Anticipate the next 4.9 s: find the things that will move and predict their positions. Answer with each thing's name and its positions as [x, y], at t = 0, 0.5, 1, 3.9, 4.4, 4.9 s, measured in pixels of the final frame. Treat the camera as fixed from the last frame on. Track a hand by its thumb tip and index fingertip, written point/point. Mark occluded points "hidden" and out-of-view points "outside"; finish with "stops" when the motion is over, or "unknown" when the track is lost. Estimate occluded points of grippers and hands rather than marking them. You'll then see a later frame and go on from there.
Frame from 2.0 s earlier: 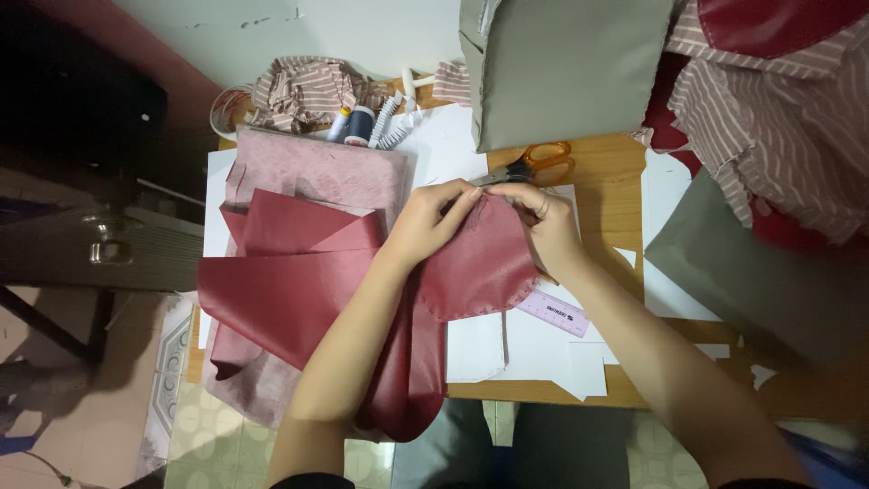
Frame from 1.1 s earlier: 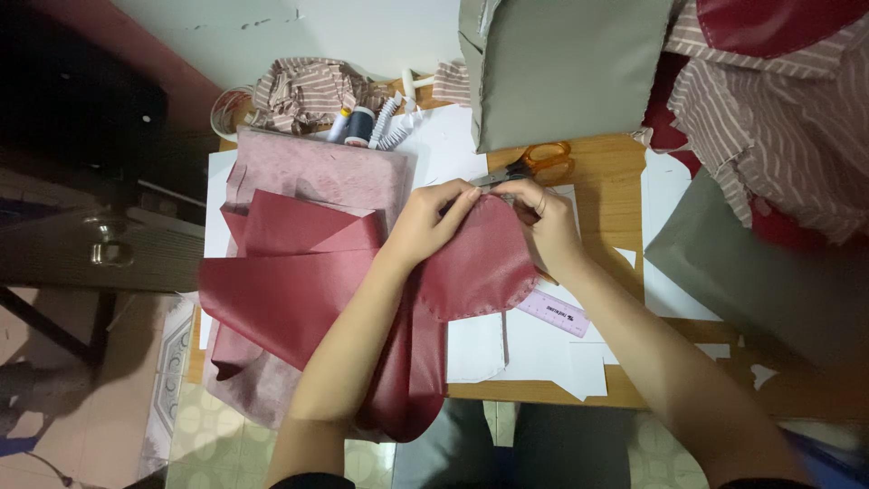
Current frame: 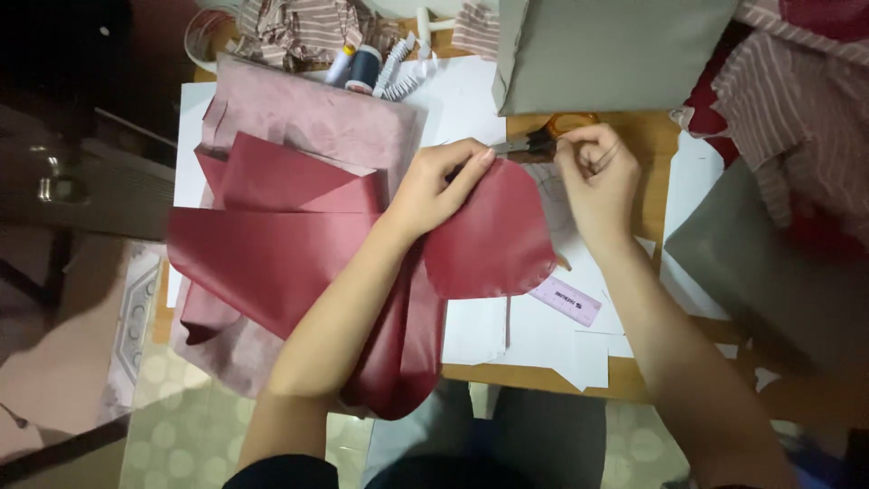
red leather piece with white stitched backing: [492, 234] [493, 244] [488, 237] [332, 168] [314, 181] [310, 193]
sewing needle with dark thread: [557, 143] [592, 155] hidden hidden hidden hidden
left hand: [488, 154]/[498, 169] [507, 166]/[508, 177] [489, 179]/[493, 180] [303, 153]/[300, 143] [314, 152]/[311, 142] [337, 154]/[334, 145]
right hand: [564, 144]/[564, 140] [597, 154]/[598, 152] [623, 175]/[583, 174] unknown

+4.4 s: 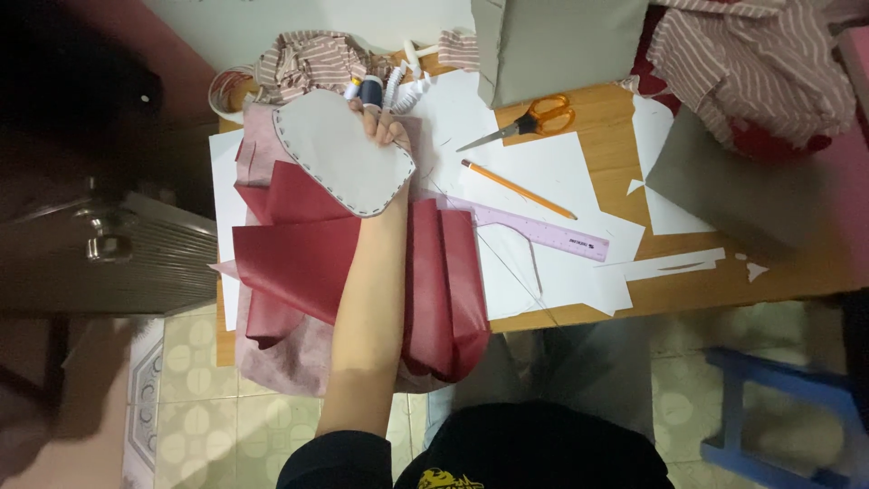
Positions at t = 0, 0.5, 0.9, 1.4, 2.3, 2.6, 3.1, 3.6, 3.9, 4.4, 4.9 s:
red leather piece with white stitched backing: [341, 152] [342, 162] [367, 167] [504, 208] [506, 206] [507, 206] [518, 217] [514, 226] stops
sewing needle with dark thread: hidden hidden hidden hidden [543, 133] [532, 133] [528, 143] [523, 151] [520, 156] [515, 164] [514, 164]
left hand: [340, 124]/[341, 111] [367, 123]/[368, 112] [406, 114]/[419, 108] [487, 149]/[487, 148] [503, 160]/[504, 151] [503, 158]/[504, 152] [518, 170]/[520, 165] [516, 177]/[517, 174] stops

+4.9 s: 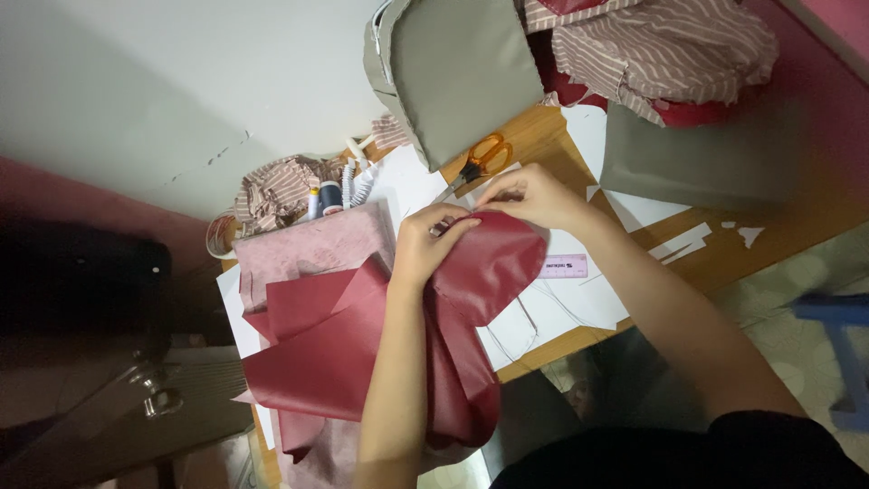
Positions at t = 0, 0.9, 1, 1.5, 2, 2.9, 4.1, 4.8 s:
sewing needle with dark thread: [472, 208] [474, 202] [473, 202] [474, 198] [473, 199] [474, 190] [478, 185] [480, 180]
right hand: [485, 209]/[474, 203] [485, 203]/[473, 196] [485, 202]/[474, 195] [488, 199]/[475, 194] [483, 199]/[474, 194] [483, 189]/[475, 183] [488, 185]/[478, 178] [487, 182]/[479, 179]

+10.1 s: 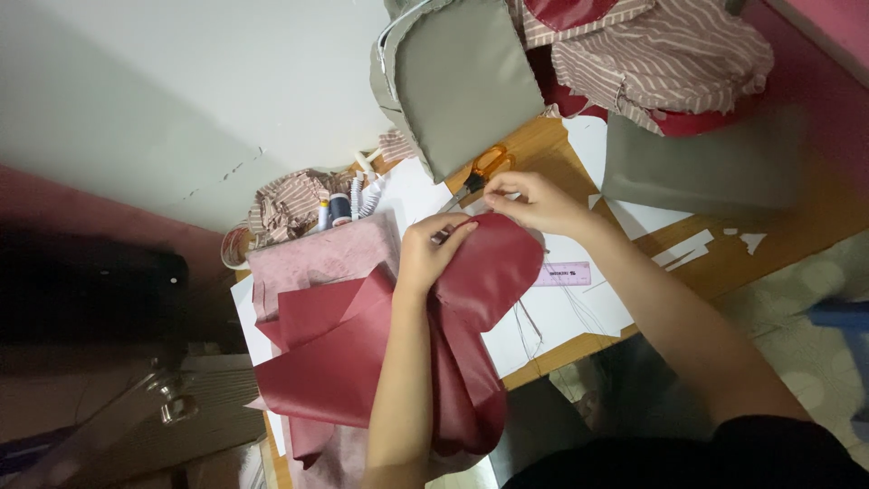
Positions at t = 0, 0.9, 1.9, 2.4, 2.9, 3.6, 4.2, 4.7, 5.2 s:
red leather piece with white stitched backing: [490, 269] [489, 266] [490, 268] [492, 270] [494, 271] [492, 272] [478, 260] [428, 259] [436, 260]
sewing needle with dark thread: [482, 198] [485, 197] [484, 204] [482, 198] [485, 192] [496, 166] [493, 178] [474, 219] [473, 228]
left hand: [476, 225]/[474, 218] [475, 223]/[473, 216] [476, 224]/[475, 218] [479, 226]/[476, 218] [479, 228]/[476, 219] [476, 226]/[475, 219] [441, 211]/[446, 214] [417, 182]/[437, 184] [403, 185]/[433, 176]
right hand: [490, 195]/[483, 195] [492, 194]/[489, 198] [489, 203]/[486, 207] [491, 201]/[483, 196] [491, 190]/[484, 186] [502, 166]/[498, 159] [497, 177]/[495, 174] [480, 221]/[478, 220] [478, 233]/[476, 229]

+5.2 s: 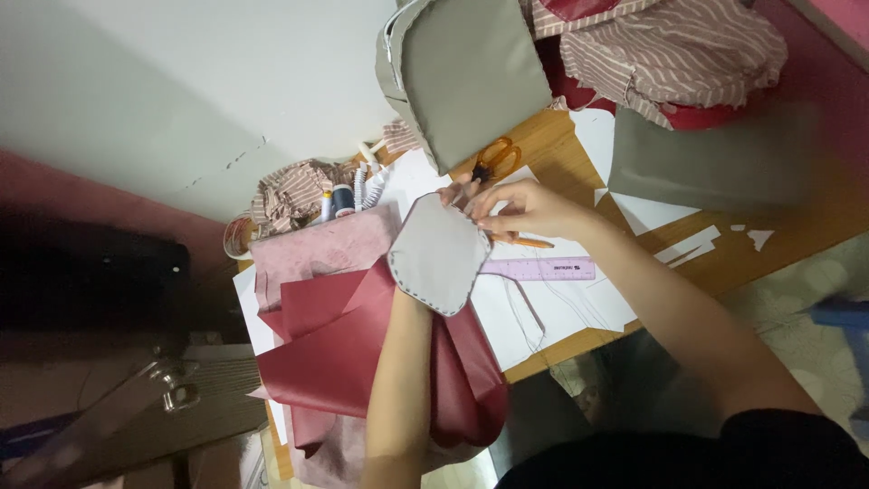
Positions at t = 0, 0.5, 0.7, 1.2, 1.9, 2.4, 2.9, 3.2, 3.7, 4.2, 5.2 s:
red leather piece with white stitched backing: [439, 253] [448, 247] [453, 210] [455, 197] [468, 208] [466, 208] [472, 217] [474, 218] stops
sewing needle with dark thread: [477, 221] [477, 215] [489, 187] [496, 169] [484, 169] [498, 171] stops
left hand: [407, 176]/[437, 168] [383, 165]/[428, 150] [362, 184]/[414, 164] [440, 193]/[428, 193] [450, 198]/[443, 185] [448, 197]/[443, 188] [459, 198]/[454, 200] [462, 200]/[457, 200] [459, 200]/[455, 201] [460, 202]/[457, 203] [460, 206]/[463, 190]
right hand: [482, 227]/[479, 222] [485, 220]/[481, 214] [492, 195]/[491, 187] [500, 171]/[501, 167] [503, 160]/[500, 162] [501, 165]/[500, 162] [499, 175]/[503, 177] stops

